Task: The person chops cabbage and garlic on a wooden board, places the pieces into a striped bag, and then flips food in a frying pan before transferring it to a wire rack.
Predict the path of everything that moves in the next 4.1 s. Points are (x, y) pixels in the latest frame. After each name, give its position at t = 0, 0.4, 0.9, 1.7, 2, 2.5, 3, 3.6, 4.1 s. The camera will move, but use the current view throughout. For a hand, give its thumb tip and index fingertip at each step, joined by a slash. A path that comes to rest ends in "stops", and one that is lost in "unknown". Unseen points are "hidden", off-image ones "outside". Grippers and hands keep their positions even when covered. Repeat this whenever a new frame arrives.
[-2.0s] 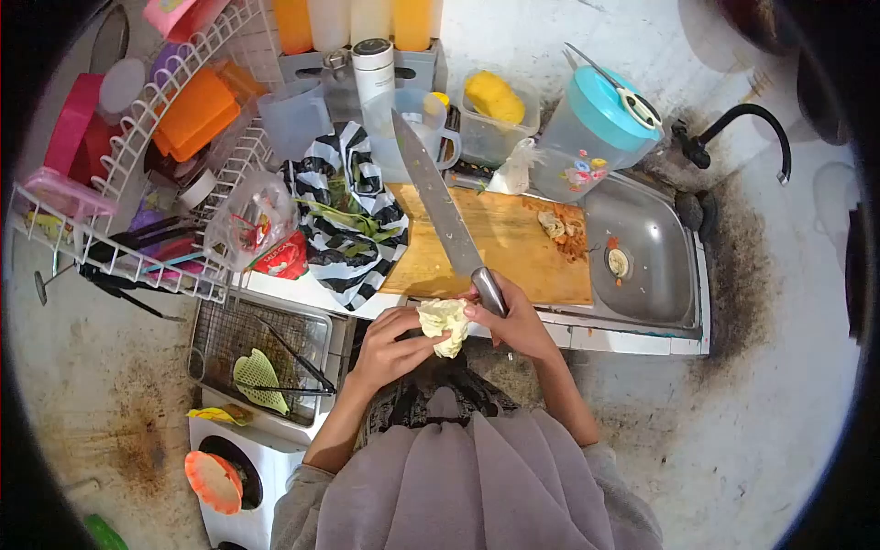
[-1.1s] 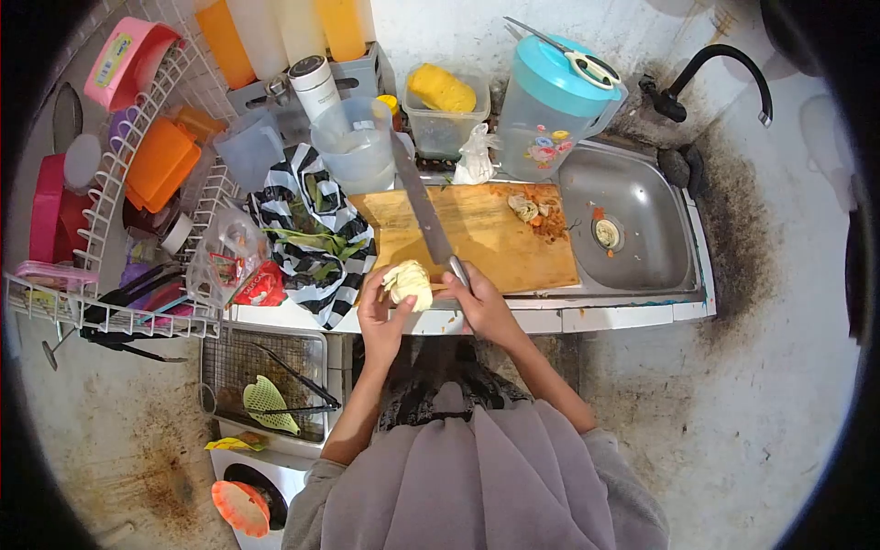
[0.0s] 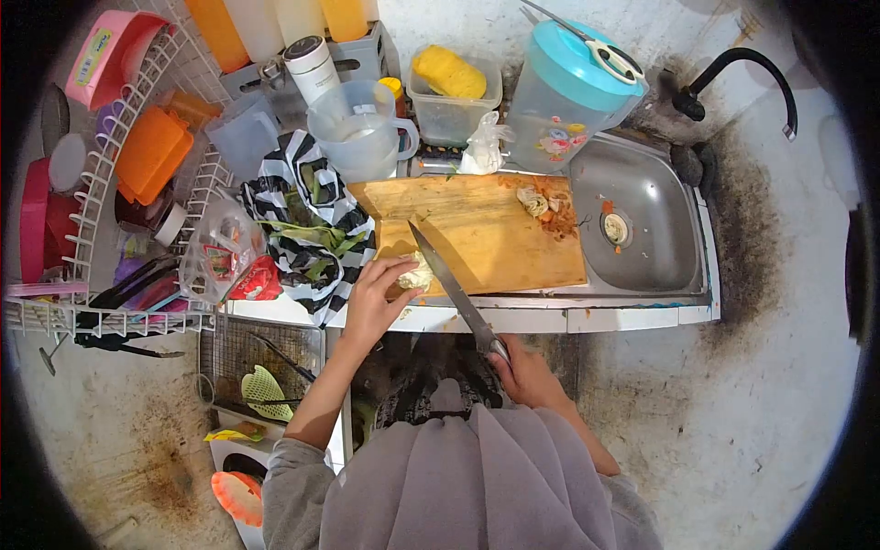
large kitchen knife: (458, 296) (467, 290) (472, 269) (473, 283) (468, 279) (462, 263) (513, 260) (552, 268) (513, 276)
pale cabbage chunk: (414, 274) (414, 278) (432, 256) (445, 257) (443, 253) (443, 251) (445, 254) (447, 255) (451, 249)
left hand: (418, 292)/(414, 264) (402, 300)/(412, 270) (431, 273)/(424, 253) (447, 275)/(440, 242) (449, 272)/(442, 241) (448, 271)/(443, 241) (449, 271)/(442, 241) (462, 276)/(446, 240) (445, 269)/(446, 225)
right hand: (493, 356)/(499, 332) (504, 349)/(505, 332) (499, 331)/(501, 315) (495, 359)/(507, 335) (483, 357)/(495, 336) (473, 333)/(488, 319) (524, 329)/(538, 315) (562, 319)/(574, 302) (530, 343)/(537, 328)

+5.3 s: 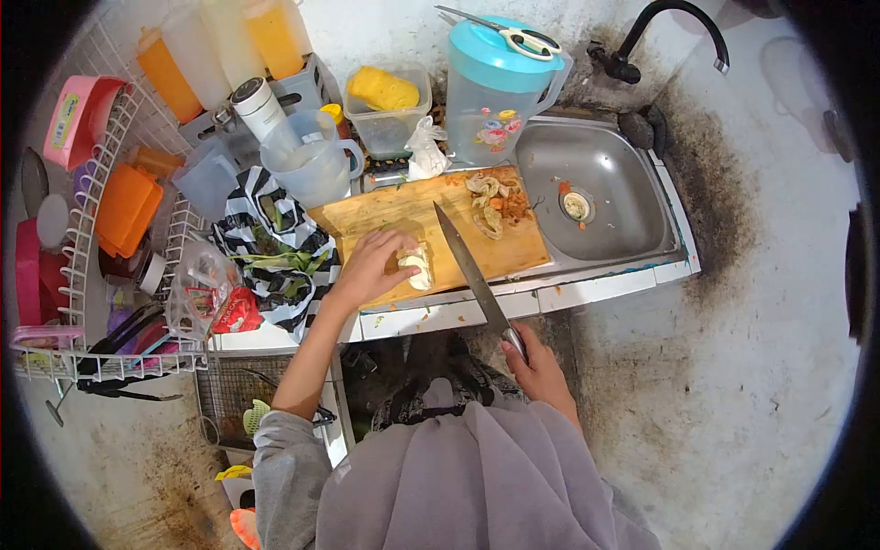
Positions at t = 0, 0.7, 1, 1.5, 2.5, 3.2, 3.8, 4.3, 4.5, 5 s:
large kitchen knife: (478, 282) (440, 285) (438, 279) (431, 273) (476, 242) (471, 269) (470, 268) (446, 287) (443, 289) (426, 266)
left hand: (418, 269)/(410, 252) (410, 267)/(391, 274) (409, 265)/(396, 267) (407, 265)/(399, 262) (408, 268)/(386, 249) (403, 272)/(399, 246) (402, 268)/(400, 248) (407, 283)/(406, 268) stops
right hand: (507, 345)/(510, 329) (473, 353)/(481, 335) (476, 345)/(482, 324) (469, 331)/(477, 313) (503, 295)/(514, 277) (495, 328)/(499, 318) (494, 328)/(498, 317) (482, 348)/(488, 329) (478, 351)/(484, 331) (468, 320)/(473, 301)

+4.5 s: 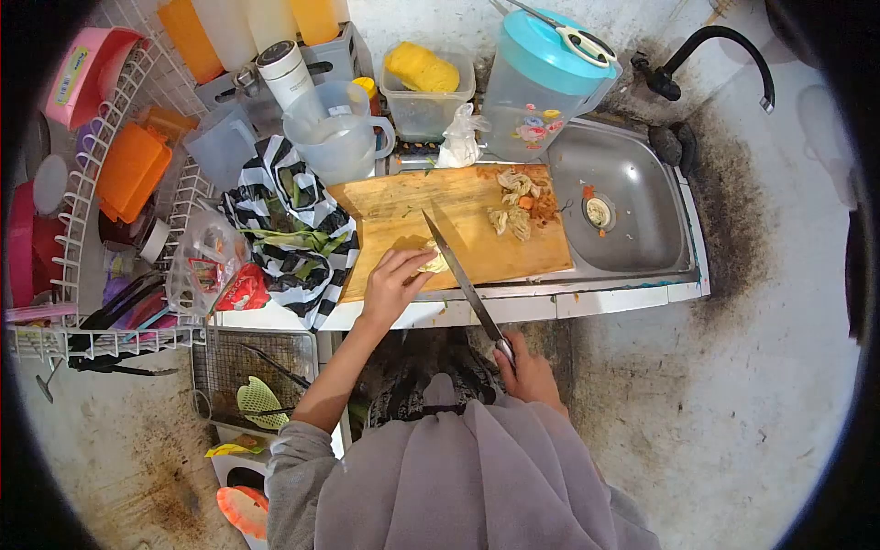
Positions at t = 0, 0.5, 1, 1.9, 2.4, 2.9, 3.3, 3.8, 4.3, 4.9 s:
large kitchen knife: (466, 286) (451, 261) (438, 249) (453, 260) (453, 237) (468, 258) (467, 261) (449, 250) (450, 250) (451, 240)
left hand: (428, 274)/(431, 257) (428, 273)/(431, 261) (426, 271)/(429, 264) (438, 271)/(421, 270) (434, 269)/(424, 260) (419, 257)/(422, 248) (438, 256)/(426, 250) stops
right hand: (495, 354)/(504, 333) (488, 321)/(496, 301) (476, 304)/(483, 287) (482, 323)/(491, 304) (476, 289)/(487, 271) (503, 317)/(509, 300) (502, 325)/(509, 308) (482, 317)/(493, 299) (484, 316)/(494, 298) (477, 300)/(486, 280)

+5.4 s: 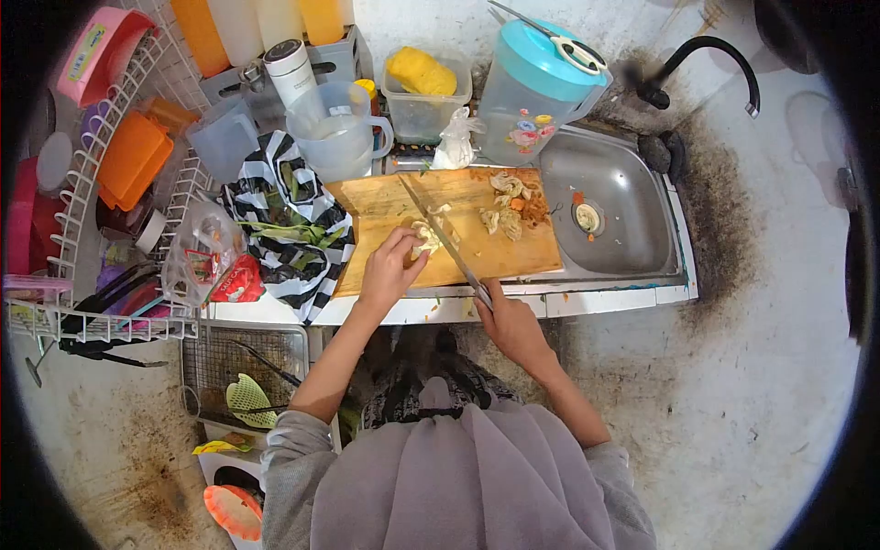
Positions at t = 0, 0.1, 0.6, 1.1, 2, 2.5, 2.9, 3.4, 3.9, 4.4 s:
large kitchen knife: (447, 243) (444, 243) (434, 222) (440, 241) (446, 241) (431, 230) stops
right hand: (478, 304)/(488, 286) (475, 305)/(485, 285) (459, 277)/(468, 260) (467, 303)/(475, 283) (473, 298)/(482, 280) (458, 281)/(467, 266) (478, 285)/(486, 269) (469, 286)/(477, 267) (459, 269)/(466, 252) (458, 290)/(468, 272)

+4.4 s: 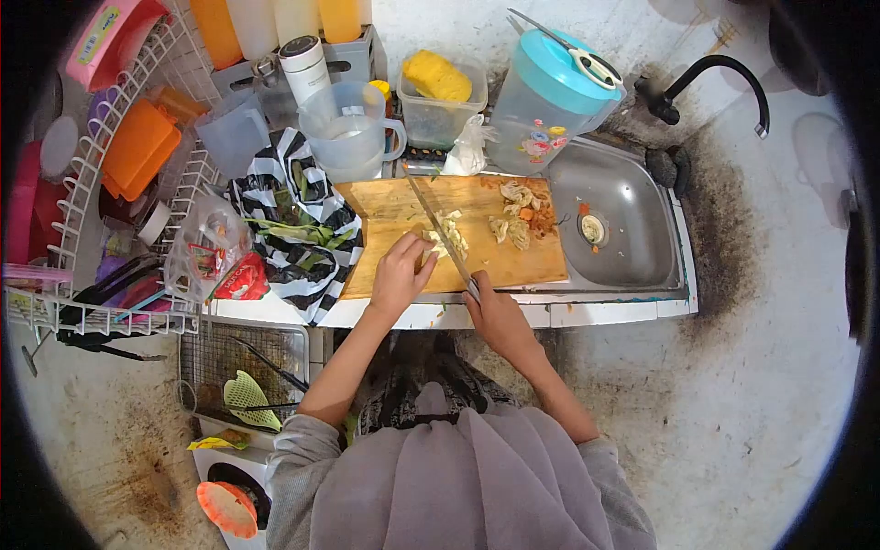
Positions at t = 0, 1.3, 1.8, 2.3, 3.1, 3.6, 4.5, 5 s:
large kitchen knife: (445, 241) (442, 229) (449, 236) (440, 223) (451, 236) (455, 237) (457, 236) (445, 235)
pale cabbage chunk: (440, 241) (439, 238) (439, 239) (443, 235) (448, 234) (444, 230) (446, 224) (450, 226)
right hand: (466, 298)/(476, 280) (471, 280)/(481, 262) (475, 299)/(486, 284) (464, 272)/(475, 256) (470, 290)/(481, 275) (475, 293)/(486, 276) (480, 293)/(492, 277) (472, 290)/(479, 276)

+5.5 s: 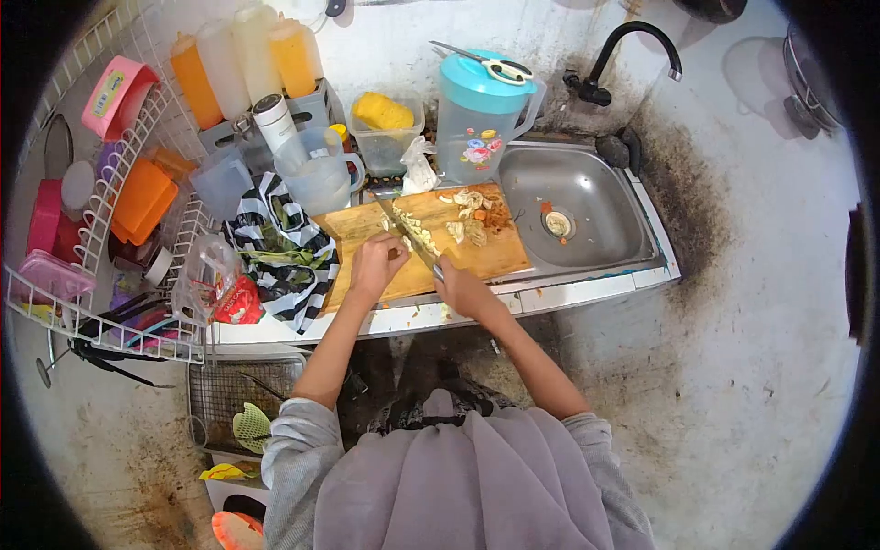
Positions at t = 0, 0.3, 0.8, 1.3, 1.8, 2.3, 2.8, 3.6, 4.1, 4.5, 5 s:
large kitchen knife: (413, 241) (424, 254) (446, 257) (442, 250) (430, 253) (428, 251) (436, 246) (436, 247) (433, 241) (433, 247) (434, 248)
left hand: (403, 253)/(401, 253) (402, 253)/(398, 252) (413, 251)/(397, 248) (405, 250)/(392, 247) stops
right hand: (434, 278)/(441, 266) (449, 303)/(458, 289) (473, 303)/(481, 290) (477, 290)/(483, 275) (462, 295)/(470, 282) (462, 294)/(471, 280) stops

